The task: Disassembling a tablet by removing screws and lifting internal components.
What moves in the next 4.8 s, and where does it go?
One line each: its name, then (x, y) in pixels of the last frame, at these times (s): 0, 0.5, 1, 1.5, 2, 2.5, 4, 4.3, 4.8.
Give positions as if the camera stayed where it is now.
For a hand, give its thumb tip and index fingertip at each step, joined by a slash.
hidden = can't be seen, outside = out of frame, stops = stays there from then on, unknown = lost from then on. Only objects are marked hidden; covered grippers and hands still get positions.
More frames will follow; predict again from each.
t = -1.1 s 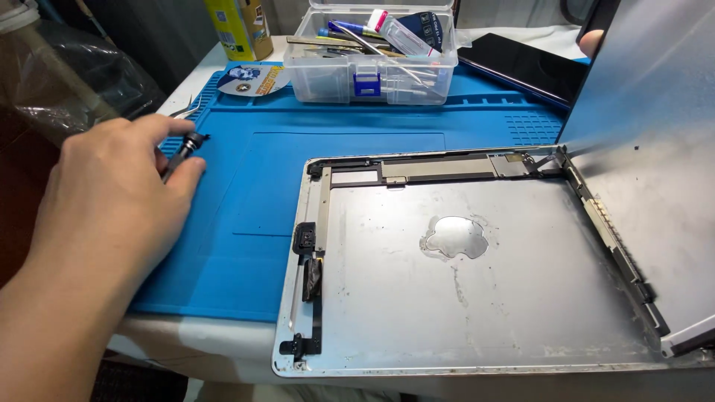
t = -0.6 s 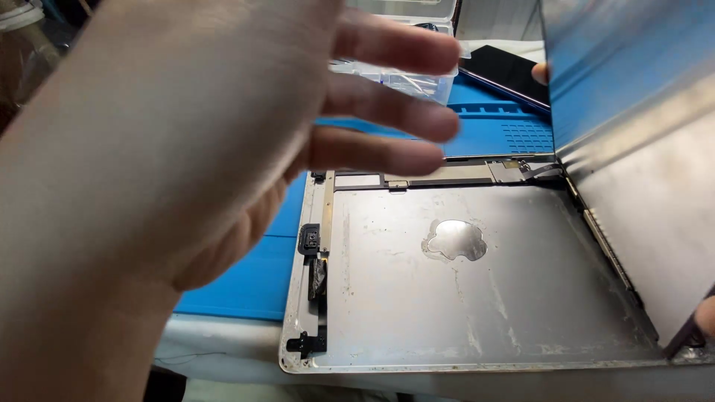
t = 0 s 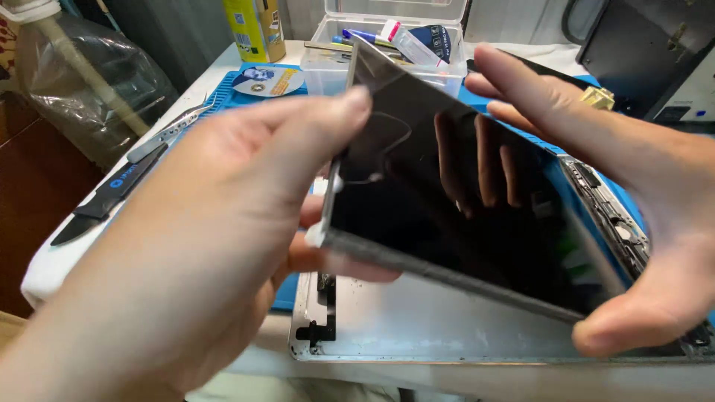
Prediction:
black tablet LCD panel: (464, 195) (479, 238) (484, 241) (482, 244) (489, 256) (473, 250) stops
black and silver precision screwdriver: hidden hidden hidden (301, 185) (301, 185) (256, 216) (229, 170) (201, 178) (144, 167)
clear plastic toolbox with blue latch: (391, 54) (391, 54) (391, 54) (391, 54) (391, 54) (391, 54) (391, 54) (391, 54) (355, 55)
left hand: (342, 109)/(406, 153) (320, 212)/(342, 190) (326, 219)/(341, 191) (328, 228)/(337, 203) (294, 236)/(303, 219) (251, 228)/(234, 238) (217, 164)/(191, 158) (213, 174)/(198, 184) (168, 159)/(141, 131)
right hand: (583, 349)/(485, 50) (671, 214)/(654, 140) (703, 236)/(669, 180) (694, 261)/(663, 212) (684, 254)/(652, 214) (678, 225)/(646, 190) unknown

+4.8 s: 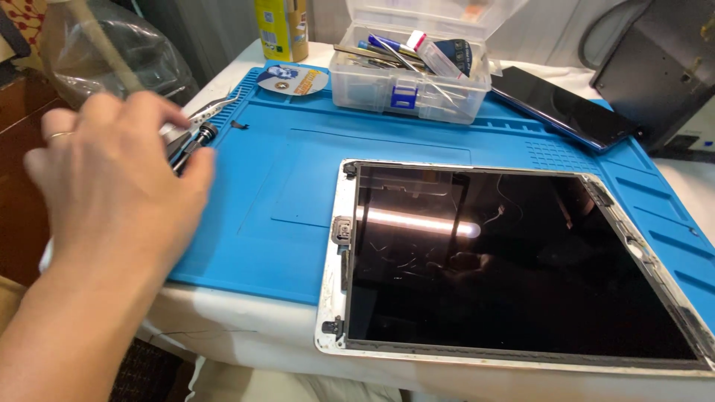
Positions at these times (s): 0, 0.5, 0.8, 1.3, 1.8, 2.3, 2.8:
black and silver precision screwdriver: (181, 157) (179, 184) stops
clear glass tablet digitizer: hidden hidden (450, 25) (427, 40) (425, 47) (453, 44) (453, 44)
clear plastic toolbox with blue latch: (411, 69) (414, 84) stops
left hand: (202, 152)/(179, 122) (350, 89)/(344, 96) (310, 58)/(332, 86) (272, 183)/(288, 167) (312, 230)/(328, 224) (320, 214)/(345, 212) (359, 189)/(348, 264)

